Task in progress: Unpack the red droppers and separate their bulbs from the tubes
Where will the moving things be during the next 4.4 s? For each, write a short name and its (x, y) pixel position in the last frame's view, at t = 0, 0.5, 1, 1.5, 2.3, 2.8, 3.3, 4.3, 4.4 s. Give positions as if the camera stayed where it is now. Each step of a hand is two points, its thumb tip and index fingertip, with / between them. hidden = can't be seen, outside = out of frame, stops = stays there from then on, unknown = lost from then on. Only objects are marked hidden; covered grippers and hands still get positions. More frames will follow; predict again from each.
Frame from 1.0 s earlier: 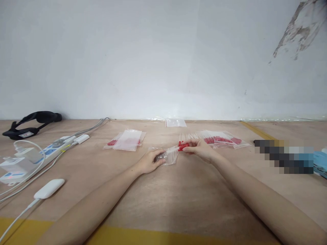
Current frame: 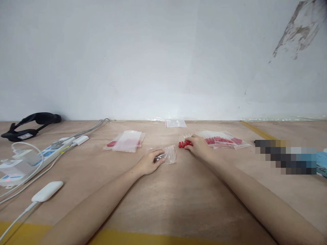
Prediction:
clear zip bag: (165, 154) (165, 154) (164, 157) (159, 163) (162, 162) (152, 155) (147, 145) stops
stack of empty clear bags: (127, 141) (127, 141) (127, 141) (128, 139) (155, 148) (153, 145) (147, 138) stops
clear zip bag: hidden hidden hidden hidden (134, 141) (135, 139) (128, 130) (165, 153) (165, 153)
bunch of red droppers: (186, 142) (191, 138) (187, 142) stops
left hand: (165, 159)/(166, 152) (165, 159)/(166, 152) (165, 162)/(166, 152) (132, 154)/(135, 137) (163, 152)/(166, 150) (138, 140)/(138, 140) (128, 127)/(130, 125) (169, 161)/(170, 163) (169, 161)/(169, 164)
right hand: (186, 145)/(185, 143) (192, 137)/(191, 137) (174, 163)/(170, 154) (174, 165)/(174, 163) (169, 161)/(168, 149) (151, 163)/(155, 154) (150, 147)/(152, 138) (176, 161)/(175, 161) (176, 161)/(175, 163)

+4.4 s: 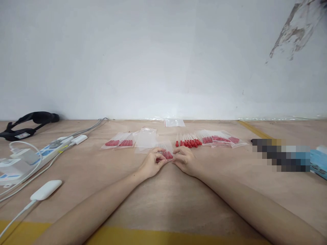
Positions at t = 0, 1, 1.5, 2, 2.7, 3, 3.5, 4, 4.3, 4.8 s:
clear zip bag: (163, 152) (166, 154) (175, 161) (177, 166) (176, 165) (176, 165) (178, 168) (176, 164) stops
bunch of red droppers: hidden hidden hidden hidden hidden (179, 163) (182, 163) (198, 132) (178, 138) (178, 141)
left hand: (167, 160)/(168, 162) (165, 152)/(167, 154) (164, 163)/(167, 157) (167, 168)/(171, 163) (166, 165)/(170, 162) stops
right hand: (174, 160)/(174, 162) (172, 161)/(170, 164) (187, 156)/(187, 159) unknown

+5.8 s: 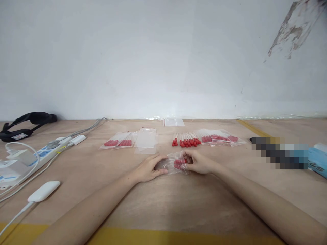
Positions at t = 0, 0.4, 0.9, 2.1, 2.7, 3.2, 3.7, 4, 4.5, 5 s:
clear zip bag: (173, 163) (173, 164) (175, 164) (164, 168) (150, 167) (143, 142) stops
clear zip bag: (112, 141) (112, 141) (112, 141) (112, 141) (112, 141) (112, 141) (139, 140) (162, 139) (175, 163) (177, 167)
bunch of red droppers: (178, 163) (180, 163) (187, 156) (175, 141) (172, 143) (178, 140) stops
left hand: (168, 172)/(170, 158) (168, 172)/(170, 158) (167, 172)/(170, 158) (168, 166)/(169, 158) (151, 157)/(154, 154) (137, 137)/(134, 135) unknown
right hand: (181, 169)/(181, 164) (181, 169)/(183, 164) (189, 161)/(186, 155) (174, 142)/(176, 142) (166, 144)/(170, 142) (176, 154)/(176, 154) (185, 156)/(183, 156) (191, 151)/(187, 148) (183, 170)/(176, 158) (178, 169)/(175, 160)

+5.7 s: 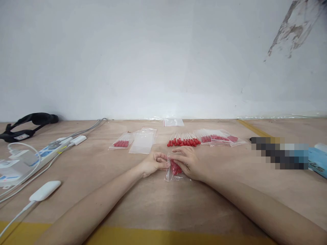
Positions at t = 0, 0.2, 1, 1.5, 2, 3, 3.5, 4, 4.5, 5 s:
bunch of red droppers: hidden hidden hidden hidden hidden (175, 164) (171, 162) (142, 131) (166, 142) (168, 141)
left hand: (172, 165)/(169, 160) (173, 169)/(171, 162) (175, 164)/(173, 165) (169, 163)/(170, 166) (164, 162)/(165, 161) (174, 168)/(175, 166) (171, 166)/(173, 163) (143, 134)/(142, 132) (169, 143)/(167, 138) (165, 160)/(167, 160)
right hand: (177, 161)/(169, 158) (174, 163)/(166, 163) (175, 162)/(171, 164) (175, 164)/(172, 166) (182, 171)/(178, 162) (185, 167)/(179, 161) (186, 169)/(180, 161) stops

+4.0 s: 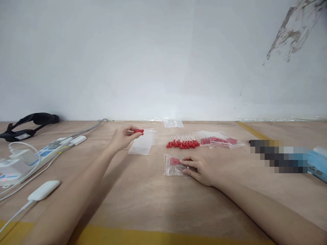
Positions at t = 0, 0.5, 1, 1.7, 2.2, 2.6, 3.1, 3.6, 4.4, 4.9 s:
clear zip bag: (176, 165) (176, 166) (176, 166) (176, 169) (175, 168) (175, 168) (176, 167) (173, 169) (141, 156) (138, 148)
bunch of red droppers: (141, 131) (165, 143) stops
bunch of red droppers: (175, 161) (175, 161) (175, 161) (172, 165) (158, 159) (156, 128) (166, 140) (161, 143) stops
left hand: (143, 134)/(142, 133) (168, 144)/(166, 140) (164, 161)/(166, 161) (171, 168)/(170, 166) (154, 159)/(154, 155) (156, 131)/(158, 128) (171, 141)/(173, 142) (170, 161)/(176, 155) (136, 143)/(145, 133) (127, 138)/(121, 134)

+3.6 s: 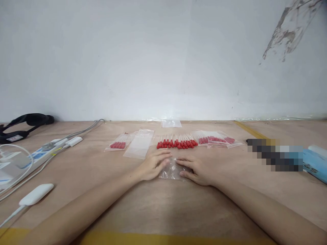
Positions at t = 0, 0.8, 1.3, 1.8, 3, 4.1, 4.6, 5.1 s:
clear zip bag: (172, 169) (139, 157) (136, 149) stops
zip bag of red droppers: (118, 143) (118, 143) (119, 143) (121, 135) (166, 180) (165, 178) (168, 174) (170, 169)
left hand: (168, 161)/(174, 155) (134, 143)/(143, 133) (124, 138)/(118, 134) (122, 136)/(124, 137) (176, 168)/(184, 161) (173, 163)/(174, 165) (168, 159)/(175, 162) (170, 179)/(172, 159)
right hand: (182, 175)/(175, 162) (184, 173)/(179, 166) (185, 173)/(178, 166) (183, 170)/(179, 166) (174, 166)/(176, 157) (175, 166)/(173, 154) (179, 163)/(174, 164) (177, 174)/(172, 168)

